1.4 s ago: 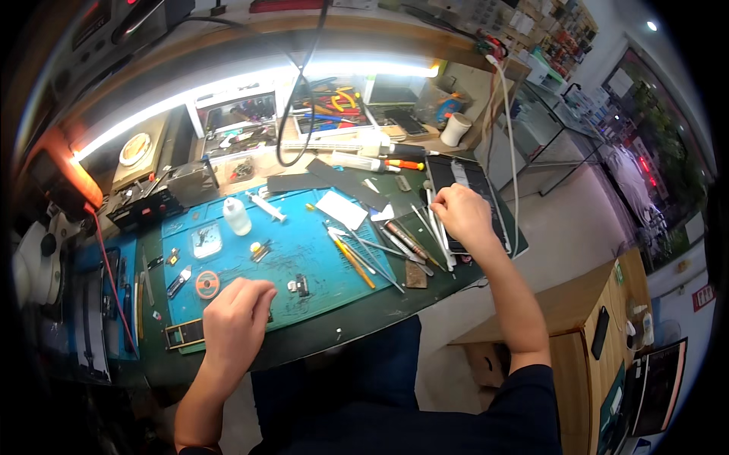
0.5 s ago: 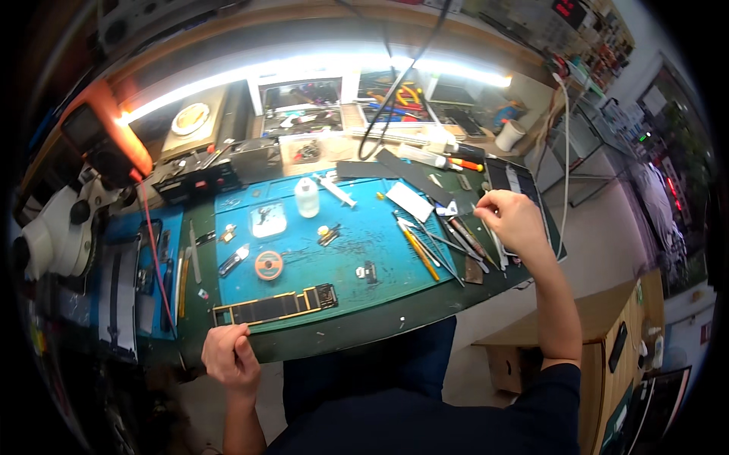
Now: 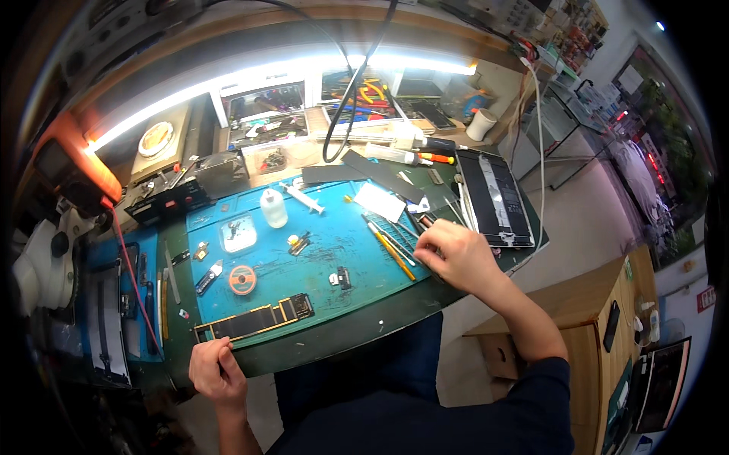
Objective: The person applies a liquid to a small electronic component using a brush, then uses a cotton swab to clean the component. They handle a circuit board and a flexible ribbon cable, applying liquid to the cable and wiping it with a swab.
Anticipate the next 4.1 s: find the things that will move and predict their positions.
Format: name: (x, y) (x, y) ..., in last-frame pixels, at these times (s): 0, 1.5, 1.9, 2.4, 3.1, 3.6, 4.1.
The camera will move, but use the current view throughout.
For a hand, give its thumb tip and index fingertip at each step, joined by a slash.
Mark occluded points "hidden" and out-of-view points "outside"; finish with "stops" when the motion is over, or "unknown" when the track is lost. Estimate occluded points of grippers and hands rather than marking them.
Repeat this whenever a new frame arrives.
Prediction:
translucent needle-tip squeeze bottle: (273, 208) (302, 258) (308, 260) (313, 260) (272, 211) stops
white cotton swab: hidden (350, 268) (352, 271) (354, 271) (371, 272) (361, 285) (359, 283)
left hand: (220, 344)/(225, 342) (285, 267)/(302, 238) (287, 267)/(305, 242) (289, 268)/(310, 240) (265, 223)/(251, 184) (332, 327)/(341, 291) (332, 330)/(342, 294)
right hand: (419, 254)/(423, 248) (365, 271)/(360, 281) (365, 275)/(358, 284) (365, 271)/(359, 282) (387, 275)/(383, 268) (389, 287)/(369, 280) (390, 282)/(369, 274)

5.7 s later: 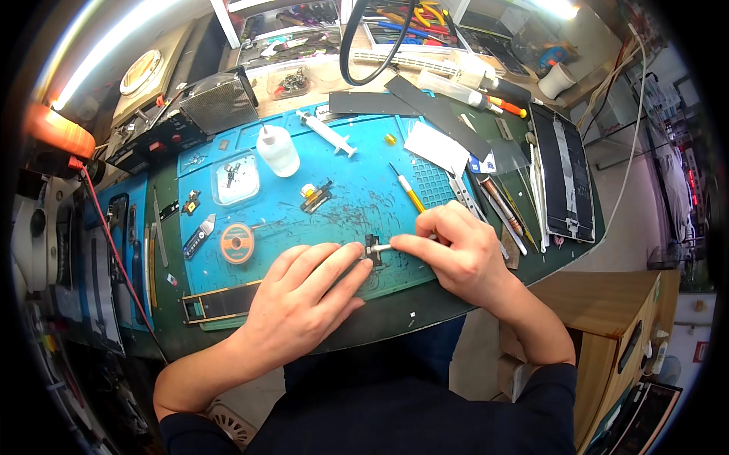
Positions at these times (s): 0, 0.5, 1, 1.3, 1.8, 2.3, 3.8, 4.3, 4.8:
white cotton swab: (385, 247) (386, 245) (391, 253) (389, 240) (389, 248) (391, 240) (392, 260) (394, 261) (485, 189)
right hand: (423, 250)/(402, 242) (424, 248)/(403, 241) (427, 250)/(406, 244) (425, 246)/(404, 235) (428, 258)/(407, 238) (427, 256)/(410, 235) (424, 253)/(406, 244) (425, 255)/(407, 247) (491, 204)/(490, 191)

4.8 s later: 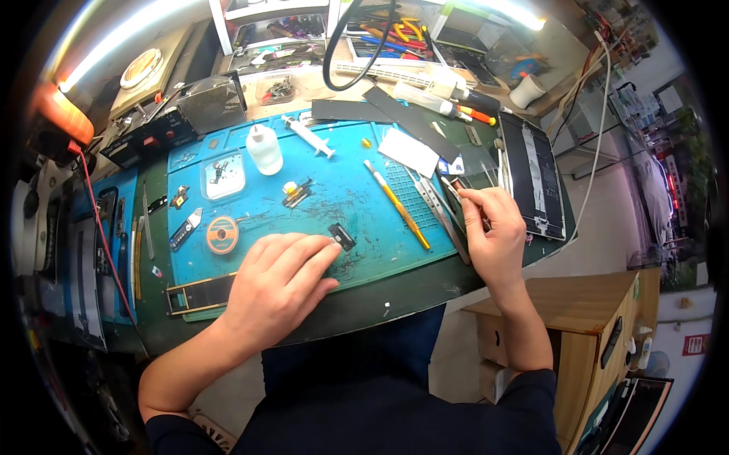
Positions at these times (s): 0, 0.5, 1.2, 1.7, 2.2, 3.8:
metal tweezers: (445, 223) (436, 198) (421, 316) (423, 328) (381, 232) hidden
left hand: (324, 284)/(334, 254) (324, 256)/(330, 243) (369, 337)/(358, 326) (372, 327)/(356, 320) (329, 258)/(331, 234) (324, 269)/(334, 243)
right hand: (460, 204)/(459, 192) (441, 216)/(438, 191) (453, 326)/(442, 306) (438, 335)/(429, 310) (408, 249)/(389, 225) unknown

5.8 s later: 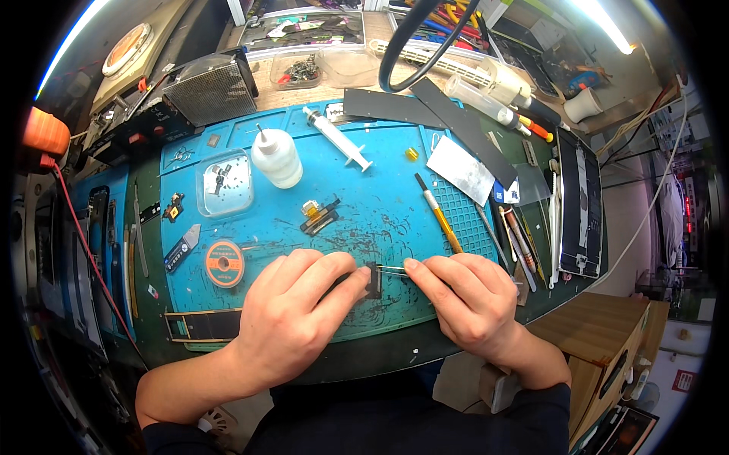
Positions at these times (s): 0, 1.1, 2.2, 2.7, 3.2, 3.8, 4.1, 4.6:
metal tweezers: (398, 271) (398, 270) (396, 270) (396, 271) (395, 269) (401, 262) (405, 268) (438, 315)
right hand: (432, 289)/(413, 262) (433, 290)/(414, 262) (431, 288)/(413, 262) (431, 287)/(412, 263) (432, 288)/(413, 261) (435, 287)/(418, 257) (439, 285)/(421, 260) (446, 316)/(431, 300)

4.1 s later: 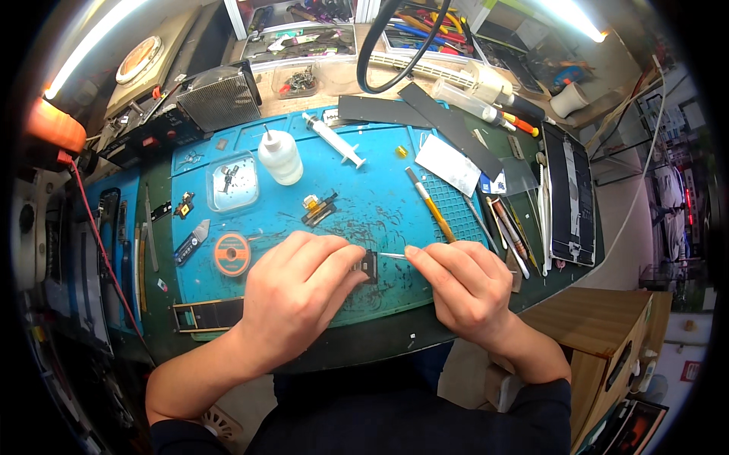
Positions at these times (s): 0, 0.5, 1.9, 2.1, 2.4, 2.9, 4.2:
metal tweezers: (399, 256) (432, 298) (392, 273) (392, 271) hidden hidden (476, 216)
gold-handled precision knife: (434, 210) (434, 210) (434, 210) (434, 210) (434, 210) (447, 195) (415, 312)
left hand: (353, 278)/(359, 256) (378, 360)/(356, 354) unknown
right hand: (434, 274)/(414, 249) (441, 303)/(425, 285) (426, 293)/(408, 268) (426, 293)/(406, 267) (460, 252)/(456, 227) (457, 232)/(435, 205) (395, 307)/(391, 284)

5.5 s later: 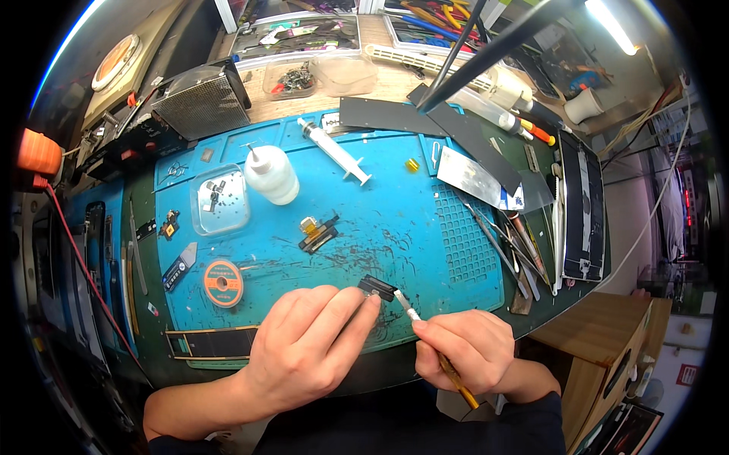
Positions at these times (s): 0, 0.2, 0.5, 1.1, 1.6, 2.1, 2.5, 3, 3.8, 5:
right hand: (418, 335)/(416, 321) (419, 333)/(414, 323) (417, 333)/(411, 322) (413, 332)/(408, 323) (411, 333)/(410, 323) (410, 335)/(409, 322) (410, 334)/(408, 321) (412, 333)/(410, 321) (412, 334)/(409, 323) (417, 350)/(415, 330)

